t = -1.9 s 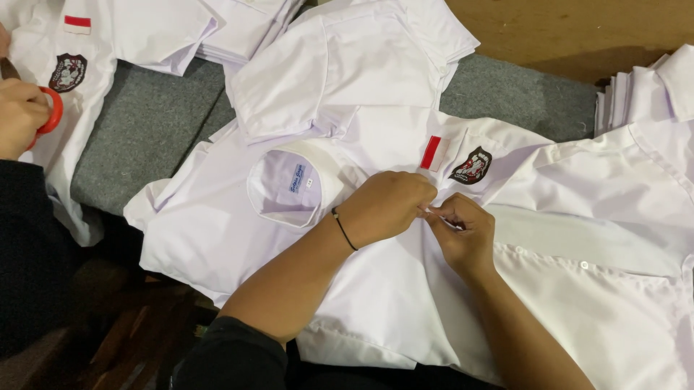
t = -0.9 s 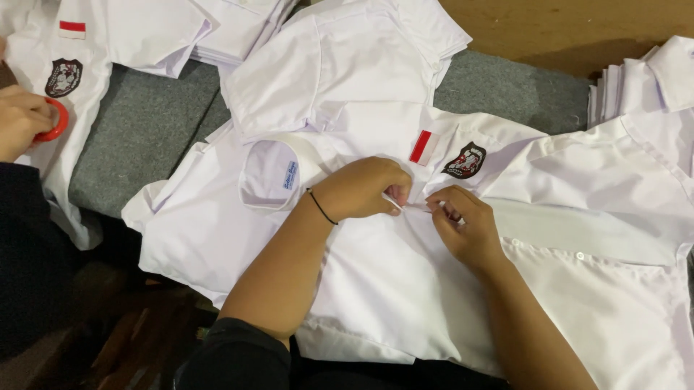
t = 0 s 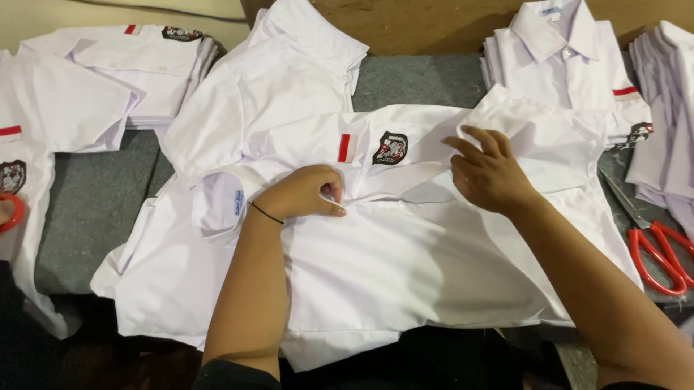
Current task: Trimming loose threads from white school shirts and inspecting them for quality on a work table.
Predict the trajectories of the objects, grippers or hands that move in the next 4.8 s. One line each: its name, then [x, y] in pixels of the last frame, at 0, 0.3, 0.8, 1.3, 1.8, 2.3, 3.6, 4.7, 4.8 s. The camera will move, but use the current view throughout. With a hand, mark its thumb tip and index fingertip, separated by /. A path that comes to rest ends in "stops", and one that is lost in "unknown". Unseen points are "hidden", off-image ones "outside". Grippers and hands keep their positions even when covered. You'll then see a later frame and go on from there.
white school shirt with badge: [374, 204] [382, 205] [391, 209] [396, 211] [386, 200] [383, 202] [385, 204] [396, 202] [396, 203]
left hand: [342, 216]/[337, 202] [346, 215]/[340, 201] [353, 214]/[344, 202] [370, 154]/[370, 141] [370, 153]/[368, 145] [371, 153]/[369, 144] [372, 160]/[373, 137] [378, 166]/[387, 154] [378, 165]/[388, 154]
right hand: [454, 164]/[458, 168] [487, 187]/[483, 170] [616, 211]/[613, 207] [531, 193]/[524, 181] [409, 147]/[416, 142] [437, 104]/[433, 105] [396, 129]/[392, 117] [392, 138]/[391, 139] [396, 135]/[395, 136]

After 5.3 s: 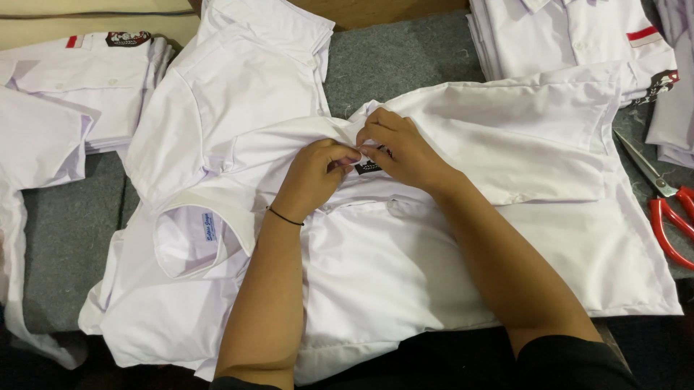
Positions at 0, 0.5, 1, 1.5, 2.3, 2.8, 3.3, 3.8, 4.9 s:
left hand: [351, 168]/[359, 160] [351, 169]/[357, 165] [348, 172]/[352, 167] [347, 173]/[351, 168] [348, 172]/[352, 169] [349, 172]/[351, 168] [346, 173]/[351, 170] [347, 174]/[351, 170] [351, 140]/[348, 143]
right hand: [360, 149]/[359, 143] [364, 152]/[367, 149] [363, 152]/[363, 142] [358, 153]/[361, 149] [363, 150]/[363, 146] [362, 152]/[364, 147] [360, 152]/[364, 151] [364, 145]/[366, 146] [366, 135]/[367, 133]

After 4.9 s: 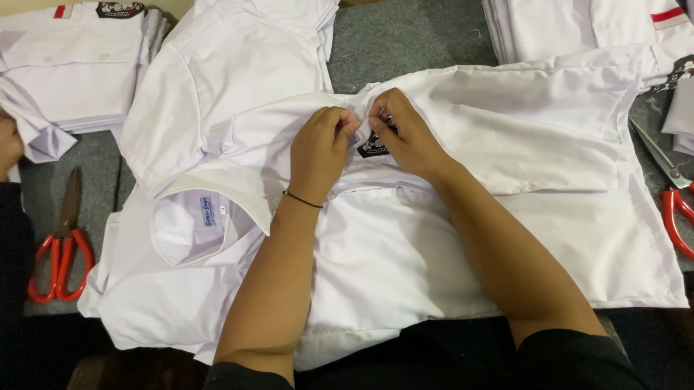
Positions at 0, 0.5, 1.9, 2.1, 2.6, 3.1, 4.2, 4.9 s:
red-handled scissors: [679, 188] [679, 188] outside [689, 195] [434, 168] [423, 163] [416, 162] [440, 158]
left hand: [357, 122]/[353, 126] [355, 129]/[351, 115] [347, 116]/[348, 119] [345, 116]/[349, 119] [353, 104]/[348, 112] [351, 104]/[348, 111] [344, 101]/[346, 111] [351, 118]/[349, 115]
right hand: [373, 117]/[374, 115] [387, 120]/[386, 104] outside outside/[612, 214] [433, 202]/[457, 173] [426, 191]/[447, 167] [420, 188]/[439, 169] [426, 198]/[458, 165]

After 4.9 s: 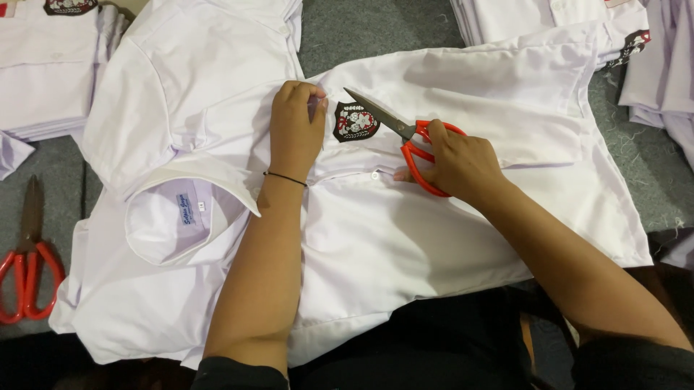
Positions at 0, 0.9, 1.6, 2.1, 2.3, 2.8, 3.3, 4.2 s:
red-handled scissors: [413, 135] [398, 135] [393, 137] [394, 137] [395, 138] [396, 135] [387, 132] [388, 134]
left hand: [323, 103]/[321, 100] [310, 87]/[312, 95] [312, 93]/[315, 96] [314, 92]/[315, 95] [313, 92]/[314, 95] [306, 105]/[314, 91] [307, 105]/[306, 83] [306, 107]/[304, 82]
right hand: [403, 178]/[431, 142] [400, 166]/[419, 136] [392, 158]/[424, 144] [394, 157]/[428, 150] [395, 157]/[430, 151] [388, 160]/[415, 134] [372, 172]/[413, 135] [377, 167]/[417, 144]

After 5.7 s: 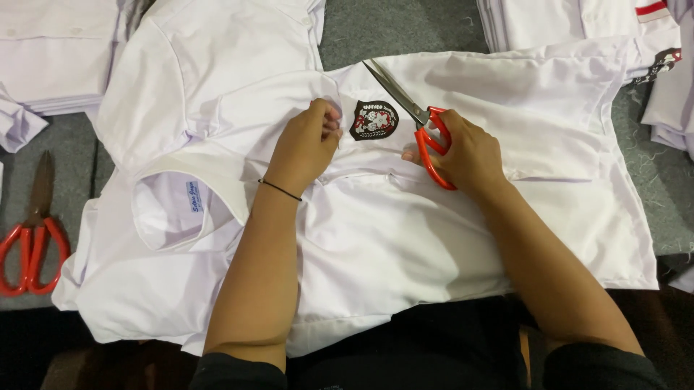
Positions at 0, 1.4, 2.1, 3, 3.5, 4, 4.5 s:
red-handled scissors: [425, 122] [435, 120] [432, 122] [423, 137] [424, 154] [411, 152] [404, 149]
left hand: [337, 134]/[335, 121] [334, 101]/[337, 115] [328, 137]/[328, 127] [328, 138]/[328, 140] [303, 140]/[312, 141] [313, 145]/[320, 152] [308, 141]/[317, 143]
right hand: [416, 155]/[433, 128] [422, 153]/[440, 125] [421, 154]/[438, 124] [414, 176]/[435, 139] [423, 179]/[436, 138] [414, 180]/[438, 139] [402, 172]/[448, 153]

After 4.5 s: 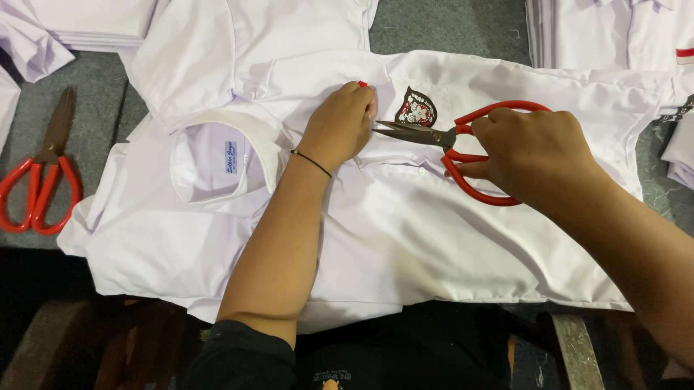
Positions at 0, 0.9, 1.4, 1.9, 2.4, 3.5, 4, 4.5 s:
red-handled scissors: [453, 141] [452, 140] [456, 138] [461, 139] [468, 135] [450, 136] [451, 135] [458, 124]
right hand: [449, 162]/[496, 151] [452, 163]/[502, 162] [456, 161]/[506, 163] [457, 156]/[511, 157] [460, 178]/[494, 124] [453, 160]/[504, 152] [456, 156]/[507, 154] [462, 157]/[494, 107]

